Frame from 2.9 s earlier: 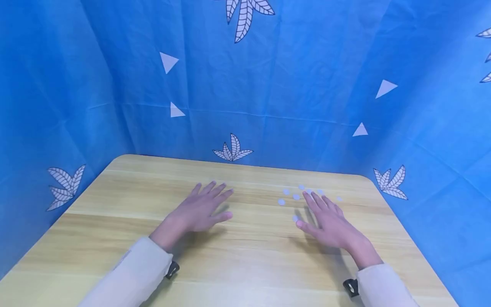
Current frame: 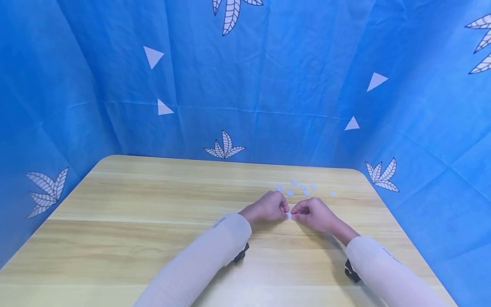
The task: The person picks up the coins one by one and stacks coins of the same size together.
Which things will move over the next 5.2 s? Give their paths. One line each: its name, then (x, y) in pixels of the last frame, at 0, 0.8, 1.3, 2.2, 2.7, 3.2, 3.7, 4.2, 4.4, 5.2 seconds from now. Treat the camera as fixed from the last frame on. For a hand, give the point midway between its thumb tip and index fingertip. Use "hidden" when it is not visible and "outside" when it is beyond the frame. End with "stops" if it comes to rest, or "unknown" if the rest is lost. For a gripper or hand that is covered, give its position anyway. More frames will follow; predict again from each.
large silver coin: (289, 215) (287, 218) (282, 223) stops
large silver coin: (275, 199) (275, 199) (275, 199) (275, 199) (275, 199) (274, 199) (275, 199) (277, 196) (281, 195) (292, 207)
left hand: (285, 217) (284, 220) (278, 224) (275, 226) stops
right hand: (290, 217) (288, 220) (282, 225) (281, 220) (280, 199) (273, 199) (274, 200) (278, 196) (282, 195) (292, 206)

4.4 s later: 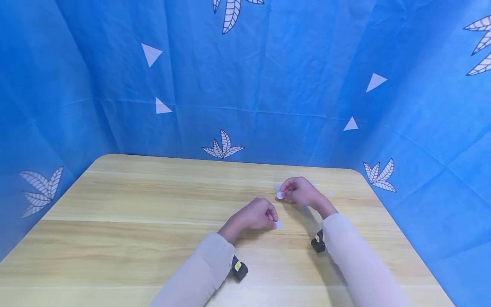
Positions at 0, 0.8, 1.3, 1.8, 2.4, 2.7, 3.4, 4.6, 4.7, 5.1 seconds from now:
large silver coin: (280, 195) (291, 207) (291, 216) (285, 222) (280, 224) stops
right hand: (281, 195) (291, 206) (291, 215) (286, 221) (281, 224) (280, 224) (279, 225) (287, 193) stops

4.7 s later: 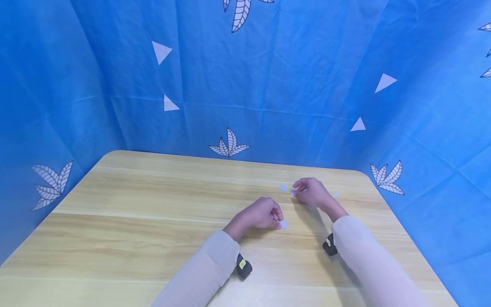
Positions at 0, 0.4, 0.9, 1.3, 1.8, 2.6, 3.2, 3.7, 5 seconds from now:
large silver coin: (294, 193) (294, 193) (294, 192) (293, 192) (294, 193) (292, 212) (288, 222) (284, 223) (284, 223)
right hand: (292, 191) (292, 191) (291, 194) (292, 194) (294, 193) (290, 211) (288, 222) stops

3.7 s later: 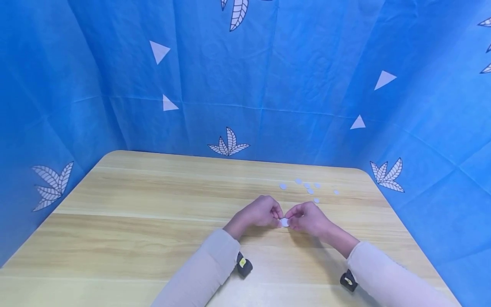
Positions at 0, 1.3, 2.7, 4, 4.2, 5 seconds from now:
large silver coin: (283, 186) (283, 186) (283, 186) (285, 186) (286, 187) (295, 206)
right hand: (286, 223) (286, 224) (282, 186) (285, 187) (287, 188) (295, 206)

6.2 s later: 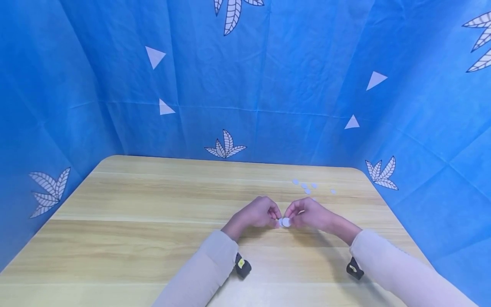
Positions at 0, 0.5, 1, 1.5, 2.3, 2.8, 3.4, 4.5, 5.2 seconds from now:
right hand: (286, 223) (284, 221) (284, 222) (283, 221) (286, 219) (301, 192) (296, 174) (292, 182) (292, 182)

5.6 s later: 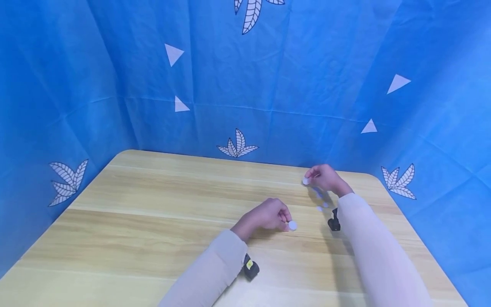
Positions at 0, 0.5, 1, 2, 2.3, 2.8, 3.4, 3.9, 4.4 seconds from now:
large silver coin: (305, 181) (307, 179) (310, 189) (306, 221) (303, 224) (295, 224) stops
right hand: (305, 181) (306, 179) (309, 188) (304, 220) (300, 223) (295, 224) (295, 225) (292, 229) (292, 229)

